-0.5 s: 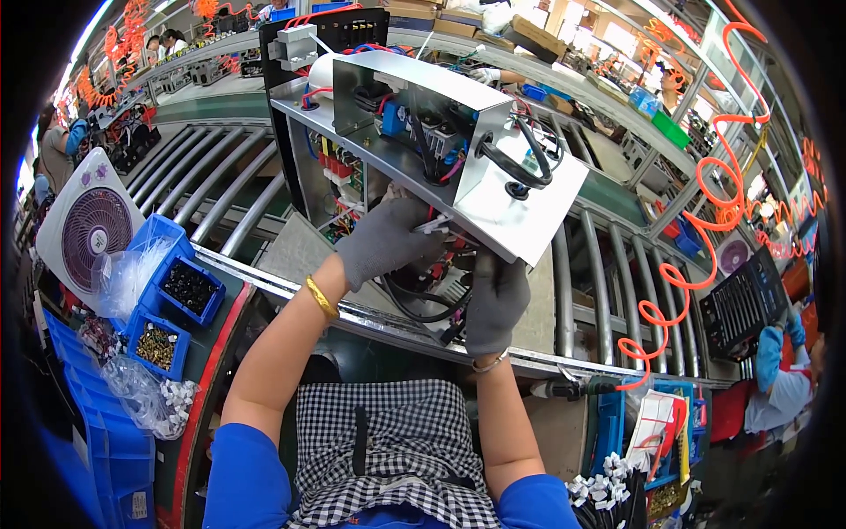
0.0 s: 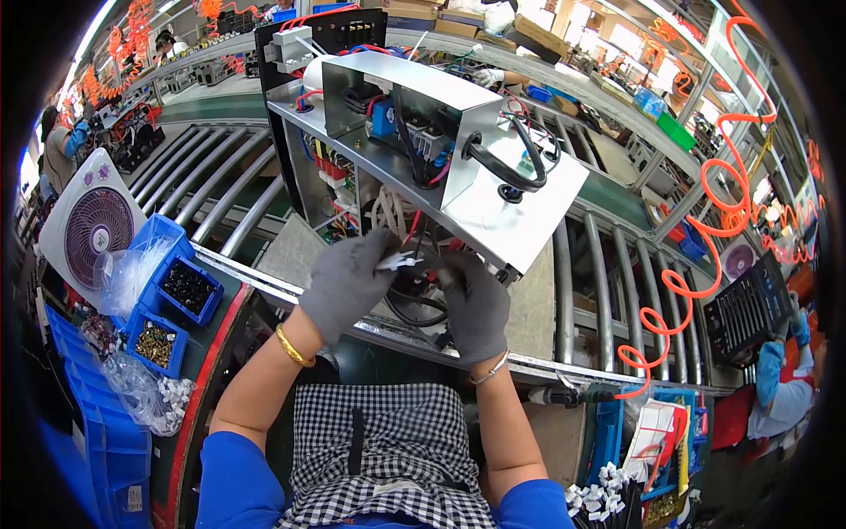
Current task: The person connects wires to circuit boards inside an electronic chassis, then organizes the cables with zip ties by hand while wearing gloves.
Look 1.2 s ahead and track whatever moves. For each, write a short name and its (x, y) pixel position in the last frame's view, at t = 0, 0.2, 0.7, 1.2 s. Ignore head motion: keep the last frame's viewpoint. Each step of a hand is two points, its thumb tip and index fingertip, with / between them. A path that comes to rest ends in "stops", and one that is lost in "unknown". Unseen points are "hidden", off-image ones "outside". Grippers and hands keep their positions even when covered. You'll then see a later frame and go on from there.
bunch of white zip ties: (397, 262) (391, 246) (384, 245) (379, 242)
left hand: (396, 263)/(393, 246) (418, 260)/(416, 270) (420, 248)/(423, 254) (411, 246)/(418, 248)

